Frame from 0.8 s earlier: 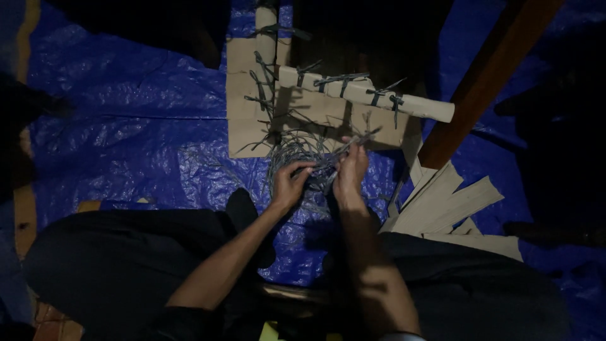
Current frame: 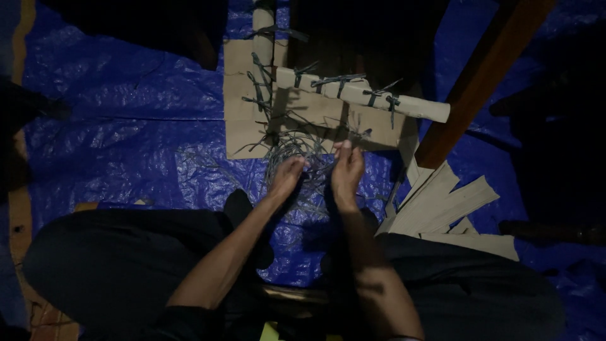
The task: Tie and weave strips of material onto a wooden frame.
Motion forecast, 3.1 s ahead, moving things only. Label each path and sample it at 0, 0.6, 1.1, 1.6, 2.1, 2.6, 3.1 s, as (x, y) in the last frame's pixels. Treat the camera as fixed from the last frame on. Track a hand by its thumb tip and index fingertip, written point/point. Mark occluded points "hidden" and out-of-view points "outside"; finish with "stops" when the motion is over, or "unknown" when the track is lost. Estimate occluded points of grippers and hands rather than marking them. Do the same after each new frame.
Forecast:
bunch of grey plastic tying strips: (324, 159) (320, 148) (316, 146) (324, 150) (319, 149) (321, 142) (320, 141)
left hand: (303, 160)/(306, 167) (311, 135)/(315, 139) (315, 126)/(319, 139) (319, 145)/(320, 155) (312, 137)/(316, 140) (321, 137)/(321, 141) (313, 134)/(320, 140)
right hand: (347, 143)/(336, 149) (324, 154)/(317, 159) (312, 163)/(306, 162) (344, 139)/(325, 145) (352, 149)/(342, 153) (329, 144)/(319, 149) (312, 146)/(314, 135)

